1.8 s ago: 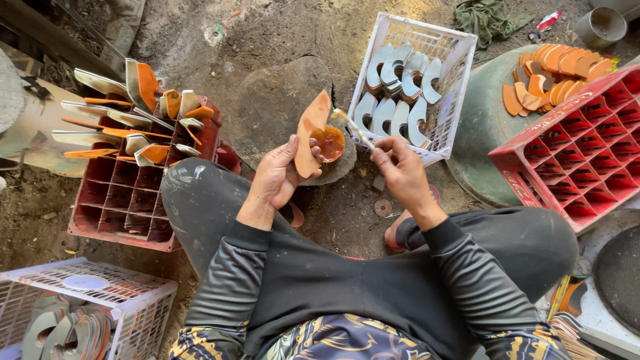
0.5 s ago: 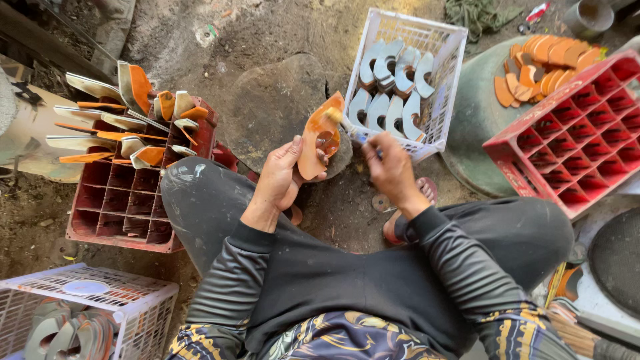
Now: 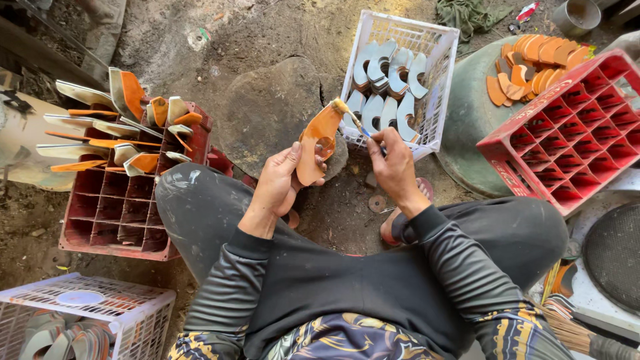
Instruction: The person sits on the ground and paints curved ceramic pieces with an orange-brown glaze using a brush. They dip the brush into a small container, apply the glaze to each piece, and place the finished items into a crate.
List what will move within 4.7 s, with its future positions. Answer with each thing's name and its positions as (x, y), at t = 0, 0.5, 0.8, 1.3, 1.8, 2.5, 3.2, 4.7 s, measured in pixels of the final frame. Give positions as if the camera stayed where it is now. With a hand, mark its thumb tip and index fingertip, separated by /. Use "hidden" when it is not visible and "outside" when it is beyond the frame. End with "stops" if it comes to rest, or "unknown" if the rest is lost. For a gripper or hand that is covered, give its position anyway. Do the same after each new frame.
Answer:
curved orange flat piece: (313, 137) (311, 135) (314, 136) (317, 138) (321, 140) (318, 140) (313, 138) (285, 134)
small blue-handled brush: (362, 128) (357, 147) (353, 148) (348, 150) (348, 147) (355, 147) (350, 152) (349, 140)
left hand: (295, 144)/(316, 148) (290, 139)/(315, 144) (295, 142)/(317, 145) (297, 143)/(317, 146) (301, 145)/(324, 150) (299, 143)/(321, 149) (293, 142)/(316, 146) (288, 157)/(276, 142)
right hand: (368, 142)/(373, 143) (370, 156)/(376, 153) (369, 156)/(375, 156) (365, 158)/(371, 157) (361, 161)/(367, 161) (368, 160)/(373, 158) (367, 160)/(372, 160) (365, 144)/(369, 150)

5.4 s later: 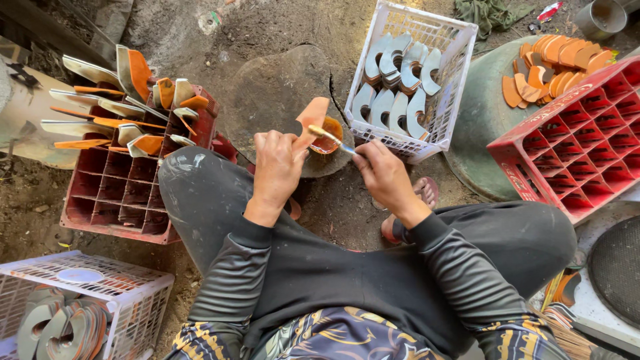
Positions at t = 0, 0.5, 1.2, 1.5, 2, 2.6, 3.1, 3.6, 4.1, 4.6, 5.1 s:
curved orange flat piece: (307, 130) (311, 130) (313, 132) (320, 135) (323, 135) (325, 136) (327, 134) (323, 127) (323, 127) (330, 136) (330, 131)
small blue-handled brush: (340, 145) (338, 153) (347, 141) (348, 137) (352, 131) (356, 135) (372, 127) (345, 155) (347, 155) (352, 143) (385, 119)
left hand: (305, 153)/(298, 139) (306, 155)/(301, 142) (309, 153)/(302, 139) (311, 156)/(306, 141) (314, 158)/(310, 141) (315, 160)/(312, 143) (318, 159)/(312, 145) (316, 156)/(309, 142) (316, 154)/(310, 139) (319, 160)/(315, 145) (321, 158)/(315, 141)
right hand: (358, 156)/(362, 154) (355, 165)/(359, 165) (359, 153)/(364, 155) (360, 148)/(365, 149) (357, 149)/(364, 151) (362, 149)/(368, 150) (380, 142)/(385, 145) (357, 166)/(364, 167) (361, 166)/(366, 167) (365, 158)/(371, 160) (391, 133)/(395, 139)

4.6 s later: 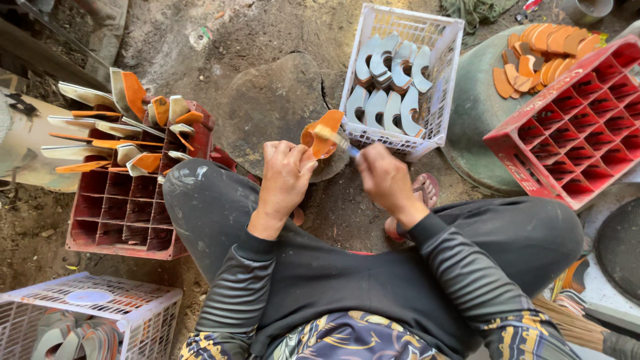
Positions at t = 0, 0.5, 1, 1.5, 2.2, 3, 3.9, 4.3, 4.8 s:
curved orange flat piece: (322, 140) (321, 135) (319, 124) (356, 178) (362, 190) (287, 123) (278, 126) (293, 127) (302, 131)
small blue-handled brush: (345, 145) (375, 118) (359, 136) (417, 122) (400, 139) (354, 138) (349, 136) (334, 142) (337, 137)
left hand: (313, 164)/(308, 149) (316, 162)/(307, 146) (329, 158)/(334, 134) (316, 147)/(343, 169) (351, 202)/(360, 204) (297, 154)/(277, 138) (287, 153)/(266, 137) (301, 157)/(279, 139) (312, 157)/(292, 146)
right hand: (359, 158)/(365, 160) (382, 132)/(388, 137) (353, 153)/(354, 164) (404, 150)/(400, 148) (386, 159)/(383, 153) (368, 147)/(376, 147) (362, 147)/(370, 149) (349, 154)/(353, 155) (344, 152)/(350, 157)

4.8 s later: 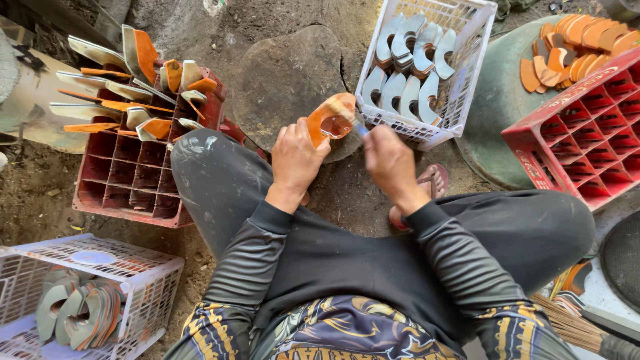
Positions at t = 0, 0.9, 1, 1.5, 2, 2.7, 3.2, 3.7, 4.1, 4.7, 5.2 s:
curved orange flat piece: (320, 114) (324, 116) (325, 116) (325, 116) (322, 115) (322, 114) (323, 111) (330, 116) (330, 117) (308, 104) (297, 121)
small blue-handled brush: (356, 124) (336, 139) (344, 134) (355, 134) (365, 131) (358, 136) (374, 126) (349, 140) (356, 135) (375, 117) (353, 129)
left hand: (327, 142)/(308, 129) (331, 142)/(313, 131) (331, 144)/(313, 133) (332, 144)/(313, 135) (328, 142)/(309, 132) (329, 140)/(311, 134) (328, 141)/(310, 131) (338, 146)/(319, 135) (337, 147)/(318, 133) (312, 123)/(312, 124) (274, 124)/(300, 134)
right hand: (362, 140)/(367, 146) (351, 153)/(357, 156) (355, 147)/(362, 152) (369, 146)/(377, 150) (377, 145)/(384, 149) (369, 150)/(376, 154) (383, 145)/(389, 149) (361, 154)/(369, 158) (366, 147)/(373, 153) (386, 128)/(392, 130) (360, 133)/(368, 135)

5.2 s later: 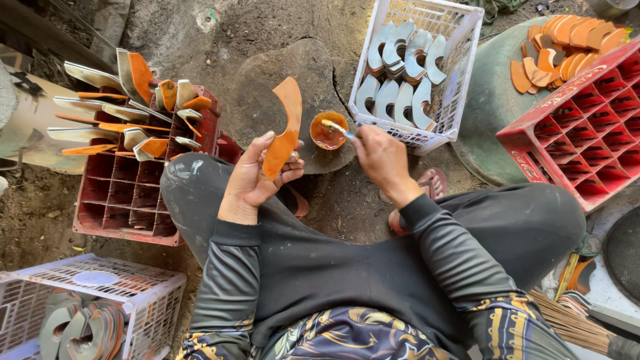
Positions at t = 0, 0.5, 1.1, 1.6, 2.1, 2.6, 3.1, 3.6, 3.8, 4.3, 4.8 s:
curved orange flat piece: (290, 130) (293, 128) (298, 132) (301, 133) (317, 145) (322, 148) (327, 153) (326, 152) (332, 156) stops
small blue-handled brush: (347, 134) (357, 132) (364, 134) (363, 126) (355, 136) (363, 129) (362, 139) (364, 146) (363, 145) (361, 133) (366, 124)
left hand: (267, 134)/(294, 142) (270, 131)/(300, 140) (274, 131)/(306, 144) (275, 132)/(308, 146) (294, 141)/(326, 157) (294, 144)/(329, 163) (301, 148)/(334, 167) (297, 146)/(333, 166) (305, 151)/(337, 172) (310, 153)/(342, 172) (310, 154)/(344, 173)
right hand: (354, 138)/(362, 139) (368, 141)/(374, 140) (379, 141)/(384, 146) (378, 140)/(379, 146) (368, 148)/(370, 147) (377, 142)/(380, 141) (374, 146)/(378, 145) (379, 151)/(383, 150) (376, 152)/(380, 149) (375, 139)/(380, 140) (374, 139)/(377, 142)

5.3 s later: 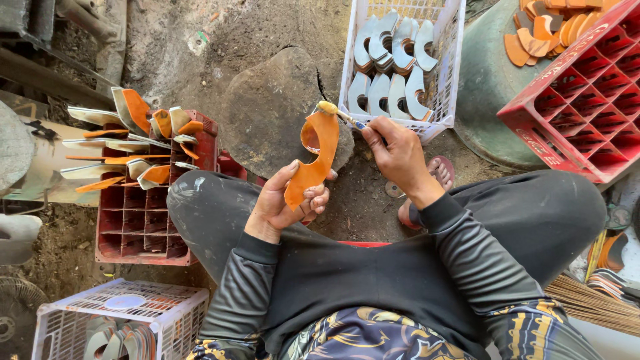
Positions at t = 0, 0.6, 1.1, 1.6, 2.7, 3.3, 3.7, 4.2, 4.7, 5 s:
curved orange flat piece: (322, 160) (315, 160) (313, 157) (308, 156) (316, 163) (322, 169) (319, 169) (307, 160) (216, 183) (113, 225)
small blue-handled brush: (351, 121) (353, 133) (349, 136) (342, 158) (356, 133) (368, 103) (374, 107) (343, 150) (399, 88) (400, 86)
left hand: (294, 160)/(331, 174) (287, 159)/(325, 173) (283, 156)/(324, 169) (280, 156)/(320, 169) (284, 162)/(324, 179) (288, 170)/(330, 184) (286, 164)/(329, 183) (271, 161)/(318, 175) (202, 217)/(240, 185) (120, 237)/(133, 226)
right hand: (366, 130)/(372, 132) (366, 144)/(371, 146) (363, 146)/(368, 146) (357, 163)/(363, 160) (370, 139)/(378, 139) (378, 120)/(384, 127) (383, 123)/(388, 128) (361, 154)/(365, 152) (417, 114)/(421, 118) (421, 112)/(424, 115)

